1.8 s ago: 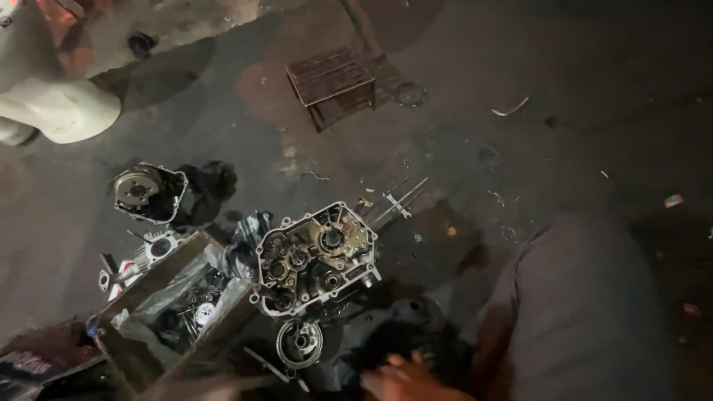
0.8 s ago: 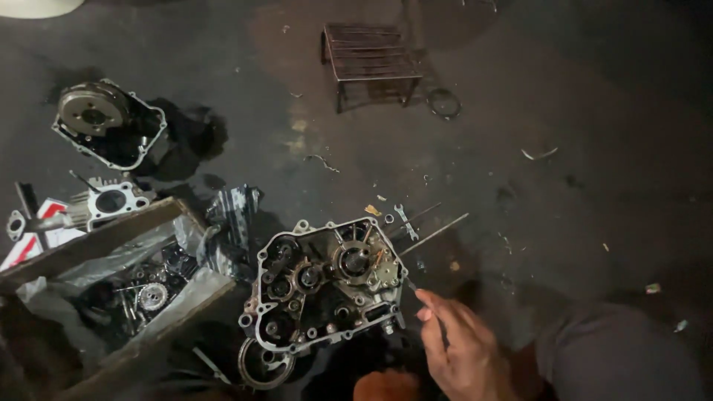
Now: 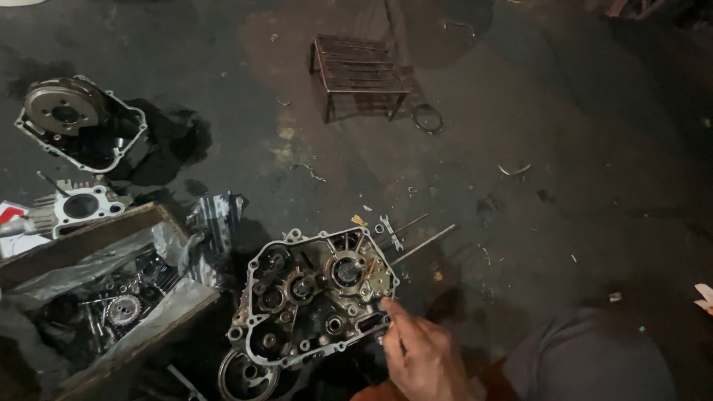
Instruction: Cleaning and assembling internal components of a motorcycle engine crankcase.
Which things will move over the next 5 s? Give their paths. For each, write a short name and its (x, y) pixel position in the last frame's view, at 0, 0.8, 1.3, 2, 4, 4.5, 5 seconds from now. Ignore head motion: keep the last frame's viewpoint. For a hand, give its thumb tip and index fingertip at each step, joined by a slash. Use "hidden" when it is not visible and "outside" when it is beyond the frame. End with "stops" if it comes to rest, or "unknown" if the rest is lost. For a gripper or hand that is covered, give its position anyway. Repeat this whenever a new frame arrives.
thin metal scraper blade: (384, 304) (405, 288) (411, 287) (415, 291) (411, 274) (415, 275) outside
dark oily rag: hidden (380, 373) (383, 363) (382, 366) hidden hidden (426, 400)
left hand: (406, 395)/(397, 394) (393, 388)/(387, 395) (394, 383)/(387, 394) (395, 391)/(390, 398) unknown
right hand: (392, 329)/(388, 296) (424, 312)/(413, 291) (427, 296)/(411, 285) (433, 304)/(417, 290) (414, 274)/(412, 267) (438, 262)/(427, 266) (456, 393)/outside

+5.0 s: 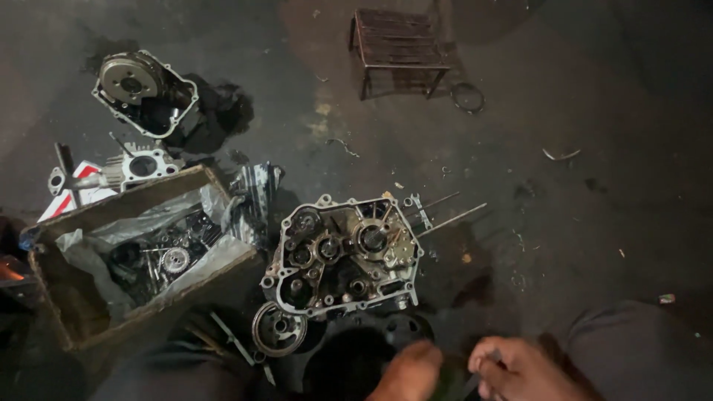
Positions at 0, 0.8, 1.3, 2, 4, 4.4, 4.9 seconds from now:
thin metal scraper blade: (475, 381) (504, 284) hidden hidden hidden hidden hidden
dark oily rag: (448, 376) hidden hidden (417, 341) hidden (385, 356) (385, 356)
right hand: (477, 367)/(476, 375) (555, 271)/(537, 279) (455, 320)/(416, 310) (430, 367)/(428, 326) (325, 246)/(340, 240) (426, 209)/(410, 177) (429, 230)/(413, 212)

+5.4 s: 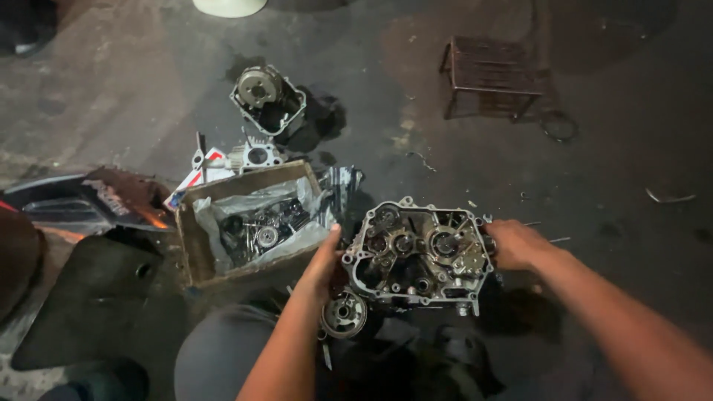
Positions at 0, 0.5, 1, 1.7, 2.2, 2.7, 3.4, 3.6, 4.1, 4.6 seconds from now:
open aluminium engine crankcase: (418, 254) (415, 251) (412, 251) (405, 236) (397, 240) (401, 253) (398, 270) (395, 275) (414, 271) (418, 265)
left hand: (336, 226)/(366, 255) (327, 219)/(348, 227) (323, 229)/(319, 257) (308, 229)/(318, 236) (305, 240)/(316, 256) (306, 235)/(316, 244) (309, 239)/(317, 249) (307, 246)/(316, 252) (324, 234)/(330, 247) (327, 260)/(341, 276)
right hand: (495, 256)/(485, 228) (495, 259)/(486, 231) (494, 260)/(485, 226) (479, 238)/(482, 215) (479, 237)/(473, 213) (507, 264)/(483, 239) (505, 296)/(488, 273) (508, 300)/(490, 281) (503, 290)/(491, 261) (513, 267)/(486, 227)

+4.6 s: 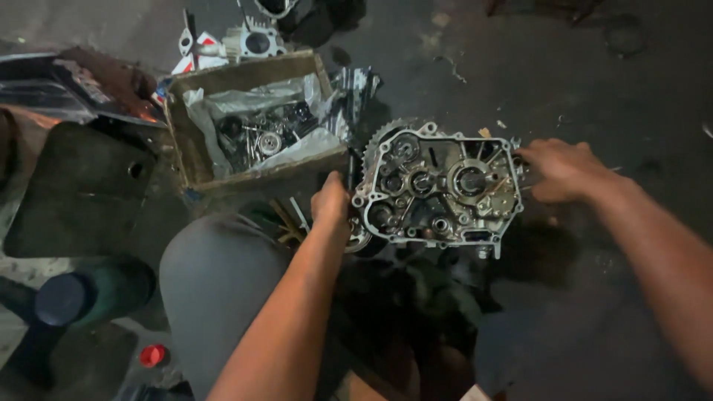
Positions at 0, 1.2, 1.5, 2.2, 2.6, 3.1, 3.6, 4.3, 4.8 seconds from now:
open aluminium engine crankcase: (439, 187) (407, 195) (394, 193) (409, 191) (429, 177) (428, 181) (421, 160) (426, 181) (429, 184)
left hand: (336, 173)/(349, 192) (321, 143)/(312, 148) (325, 144)/(313, 146) (344, 155)/(328, 171) (348, 153)/(335, 177) (342, 151)/(340, 181) (325, 137)/(344, 147) (326, 171)/(342, 176) (334, 165)/(342, 188)
right hand: (542, 197)/(519, 151) (452, 184)/(459, 155) (393, 179)/(426, 178) (404, 175)/(432, 173) (557, 170)/(543, 117) (522, 178)/(498, 136) (534, 172)/(510, 147) (519, 182)/(500, 151) (513, 187)/(503, 156)

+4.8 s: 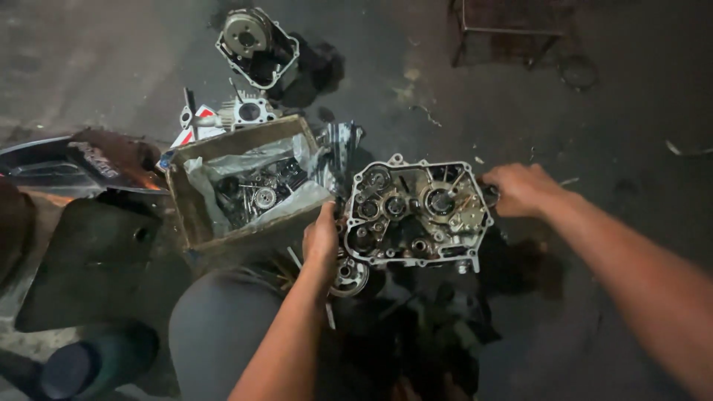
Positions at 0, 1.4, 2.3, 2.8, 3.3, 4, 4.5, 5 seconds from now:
open aluminium engine crankcase: (417, 214) (393, 209) (377, 214) (378, 216) (381, 212) (376, 211) (380, 212) (384, 211)
left hand: (328, 203)/(337, 224) (332, 190)/(327, 222) (325, 189)/(322, 218) (325, 190)/(320, 218) (318, 189)/(319, 217) stops
right hand: (493, 210)/(480, 184) (377, 201)/(400, 199) (342, 241)/(363, 230) (340, 240)/(372, 234) (345, 240)/(378, 232) (346, 229)/(363, 215) (354, 226)/(379, 211) (353, 212)/(385, 202)

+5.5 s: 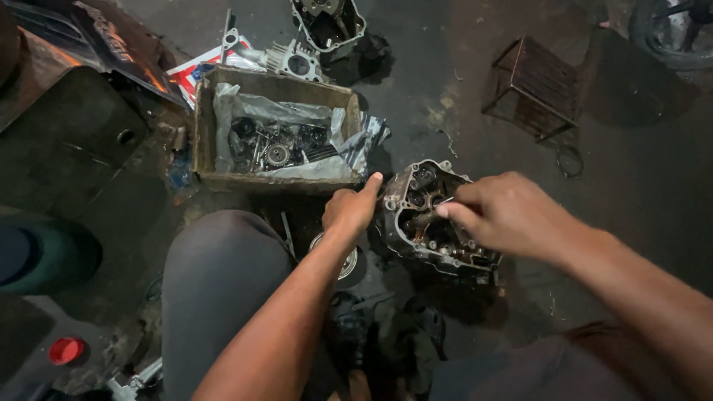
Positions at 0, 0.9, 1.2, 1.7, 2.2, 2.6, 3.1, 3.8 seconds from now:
right hand: (444, 208)/(463, 212) (451, 205)/(465, 195) (447, 202)/(465, 208) (454, 212)/(453, 200) (441, 205)/(459, 203) (441, 200)/(460, 207) stops

